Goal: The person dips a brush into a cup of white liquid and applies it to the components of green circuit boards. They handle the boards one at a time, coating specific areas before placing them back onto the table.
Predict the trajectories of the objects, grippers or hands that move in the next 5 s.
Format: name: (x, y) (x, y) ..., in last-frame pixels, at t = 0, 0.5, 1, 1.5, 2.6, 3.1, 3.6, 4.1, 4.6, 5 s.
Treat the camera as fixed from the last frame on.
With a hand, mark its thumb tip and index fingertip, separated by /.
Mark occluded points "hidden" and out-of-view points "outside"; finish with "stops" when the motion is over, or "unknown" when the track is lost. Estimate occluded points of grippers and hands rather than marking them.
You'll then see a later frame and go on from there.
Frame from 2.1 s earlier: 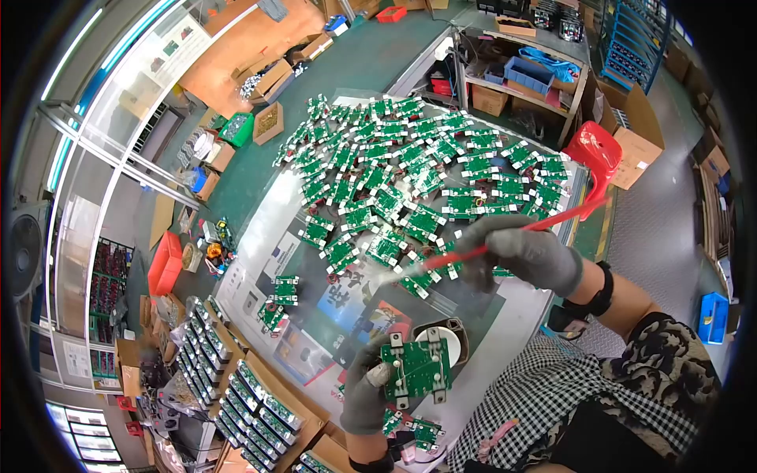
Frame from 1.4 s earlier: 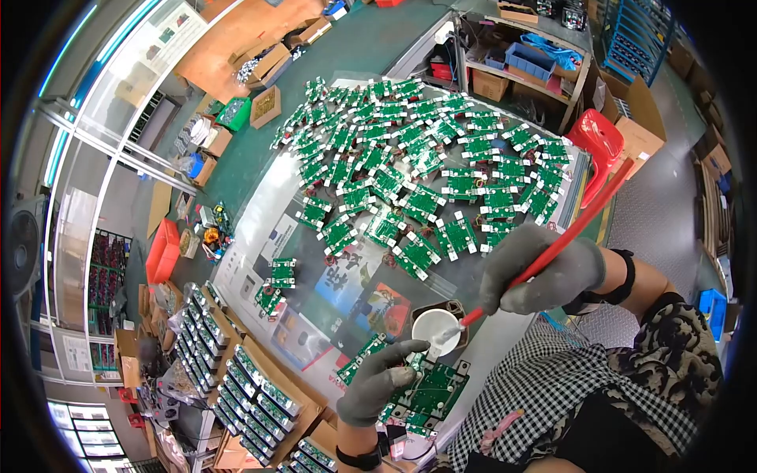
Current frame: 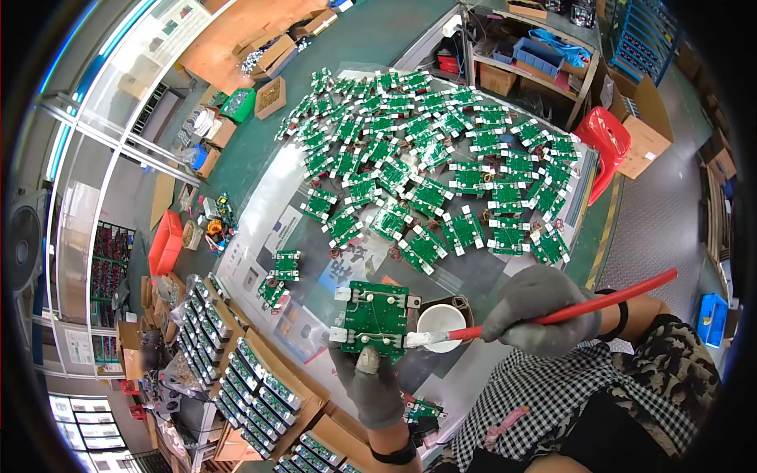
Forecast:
red-handled brush: (550, 317) (549, 324) (558, 300) (549, 288) (660, 254) (638, 285) (557, 331) (513, 331) (477, 316) (516, 316)
green circuit board: (376, 318) (374, 319) (374, 327) (386, 337) (521, 286) stops
green circuit board: (379, 345) (379, 345) (379, 345) (379, 345) (379, 345) (379, 345) (371, 342) (362, 339) (366, 356) (395, 391)
left hand: (370, 349)/(344, 318) (370, 351)/(344, 321) (369, 358)/(342, 327) (376, 367)/(356, 335) (516, 291)/(508, 282) (437, 362)/(429, 354) (393, 260)/(390, 250) (352, 348)/(346, 337) (342, 358)/(345, 345) (369, 372)/(381, 362)
right hand: (511, 333)/(494, 334) (507, 340)/(495, 342) (513, 318)/(499, 318) (512, 307)/(494, 308) (655, 259)/(639, 258) (625, 293)/(613, 292) (523, 348)/(512, 345) (495, 340)/(486, 339) (459, 327)/(454, 330) (518, 311)/(495, 324)

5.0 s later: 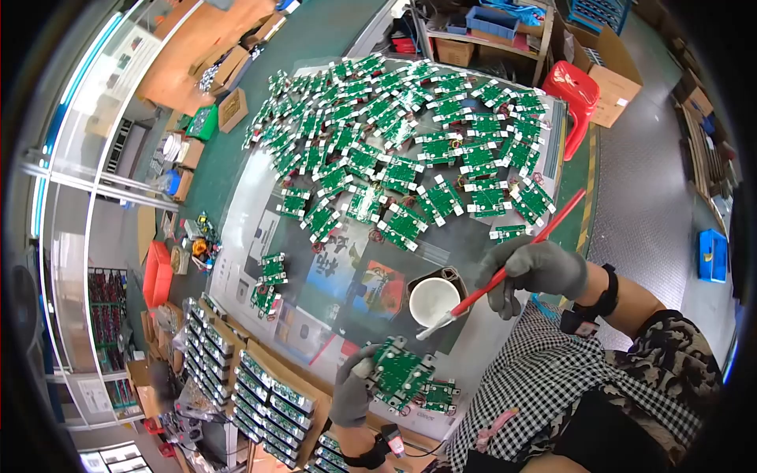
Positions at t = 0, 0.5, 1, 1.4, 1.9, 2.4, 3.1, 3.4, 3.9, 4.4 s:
red-handled brush: (504, 272) (552, 315) (558, 303) (579, 323) (582, 323) (563, 303) (552, 350) (554, 339) (558, 316) (609, 248)
green circuit board: (399, 375) (428, 381) (438, 386) (436, 378) (438, 375) (366, 362) (370, 353) (374, 353) (377, 353) (493, 295)
left hand: (367, 359)/(378, 347) (397, 364)/(413, 350) (405, 366)/(420, 353) (402, 362)/(412, 348) (404, 363)/(414, 349) (354, 384)/(359, 354) (385, 381)/(373, 352) (386, 385)/(372, 354) (387, 385)/(376, 356) (483, 323)/(482, 295)
right hand: (505, 266)/(483, 285) (521, 334)/(502, 339) (529, 328)/(514, 333) (549, 354)/(531, 357) (552, 348)/(533, 354) (548, 322)/(525, 325) (514, 365)/(499, 369) (516, 356)/(501, 360) (521, 333)/(505, 333) (599, 253)/(577, 253)

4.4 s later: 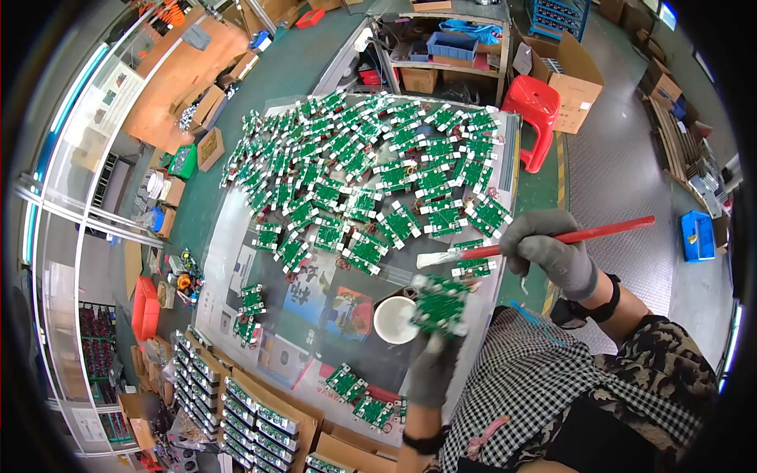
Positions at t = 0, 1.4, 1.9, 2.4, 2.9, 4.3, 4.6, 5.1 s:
red-handled brush: (538, 242) (453, 293) (369, 329) (367, 328) (374, 318) (428, 378) (427, 361) (445, 376)
green circuit board: (441, 305) (410, 272) stops
green circuit board: (345, 383) (345, 383) (329, 374) (325, 370) (326, 360) (370, 445) stops
left hand: (436, 333)/(436, 308) (343, 396)/(338, 404) (330, 384)/(321, 391) (332, 382)/(325, 392) (328, 370)/(317, 373) (357, 435)/(362, 412) (358, 435)/(363, 413) (346, 434)/(352, 411)
right hand: (527, 249)/(505, 252) (443, 302)/(436, 298) (355, 341)/(353, 342) (350, 336)/(349, 338) (368, 314)/(360, 322) (390, 419)/(382, 421) (392, 403)/(385, 406) (408, 421)/(402, 424)

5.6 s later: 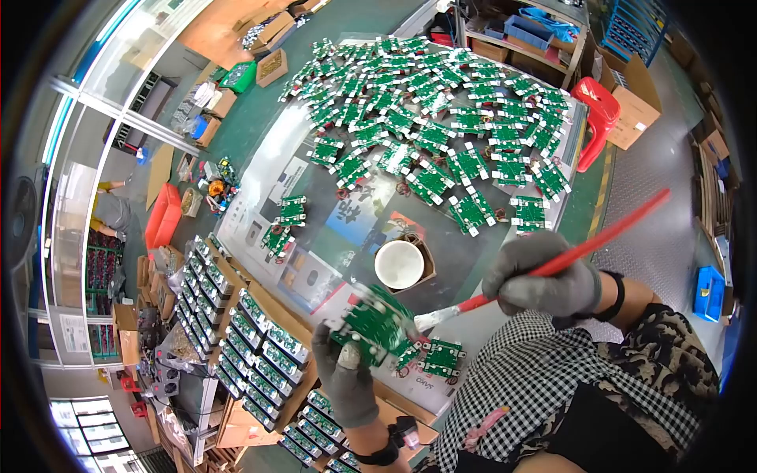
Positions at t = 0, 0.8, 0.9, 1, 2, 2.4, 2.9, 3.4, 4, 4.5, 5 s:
red-handled brush: (550, 267) (548, 319) (544, 320) (555, 310) (534, 213) (507, 196) (442, 228) (417, 315) (395, 340) (401, 323) (432, 238)
green circuit board: (373, 325) (366, 310) (363, 312) (361, 313) (344, 222) (383, 196) stops
green circuit board: (408, 352) (408, 352) (408, 352) (408, 352) (408, 352) (408, 352) (405, 349) (401, 362) (413, 375) (417, 371) (383, 357)
left hand: (351, 348)/(334, 319) (355, 347)/(335, 330) (353, 349)/(334, 332) (351, 350)/(332, 332) (332, 230)/(328, 226) (357, 218)/(350, 214) (396, 346)/(385, 329) (386, 356)/(380, 345) (390, 379)/(383, 353) (391, 376)/(387, 351) (359, 359)/(365, 349)
right hand: (511, 298)/(494, 303) (492, 329)/(485, 328) (495, 328)/(488, 327) (499, 321)/(491, 320) (504, 217)/(493, 221) (486, 202)/(479, 206) (420, 240)/(411, 249) (387, 323)/(373, 319) (376, 362)/(366, 352) (374, 344)/(369, 335) (417, 251)/(415, 254)

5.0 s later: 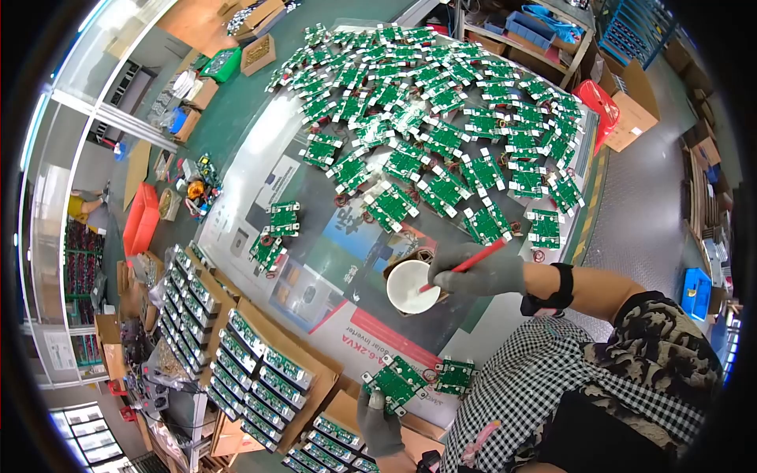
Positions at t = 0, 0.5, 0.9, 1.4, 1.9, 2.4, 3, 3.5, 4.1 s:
red-handled brush: (461, 266) (456, 251) (499, 282) (557, 306) (574, 308) (583, 307) (582, 363) (597, 362) (631, 326)
green circuit board: (396, 382) (396, 370) (419, 395) (448, 407) (451, 407) (435, 407) (409, 366) (430, 363) (470, 355)
left hand: (376, 393)/(378, 378) (372, 378)/(378, 367) (399, 383)/(404, 364) (432, 394)/(432, 374) (428, 394)/(428, 372) (410, 398)/(409, 371) (391, 385)/(372, 360) (402, 386)/(383, 357) (433, 385)/(403, 348)
right hand: (445, 281)/(441, 283) (447, 265)/(442, 272) (500, 285)/(476, 301) (531, 347)/(517, 351) (549, 348)/(535, 353) (559, 345)/(544, 350) (550, 377)/(540, 382) (570, 374)/(557, 377) (610, 335)/(597, 338)

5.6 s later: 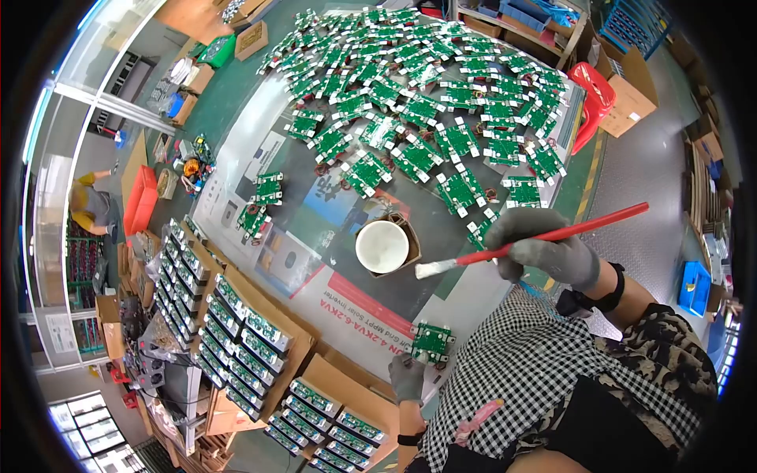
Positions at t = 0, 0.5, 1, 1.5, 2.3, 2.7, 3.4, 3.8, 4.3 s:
red-handled brush: (535, 241) (431, 229) (423, 210) (485, 215) (556, 254) (573, 262) (575, 246) (572, 238) (568, 298)
green circuit board: (432, 342) (437, 327) (440, 322) (420, 336) (455, 374) (444, 368) (437, 365) (412, 343) (392, 290)
left hand: (425, 357)/(408, 356) (426, 341)/(411, 334) (435, 333)/(418, 321) (402, 328)/(395, 310) (429, 347)/(428, 324) (408, 344)/(409, 321) (402, 344)/(403, 320) (375, 337)/(362, 304) (372, 318)/(354, 294)
right hand: (517, 250)/(494, 244) (407, 247)/(400, 250) (407, 220)/(398, 233) (468, 234)/(455, 243) (524, 305)/(505, 308) (542, 310)/(524, 313) (535, 303)/(521, 307) (537, 277)/(515, 277) (521, 309)/(508, 312)

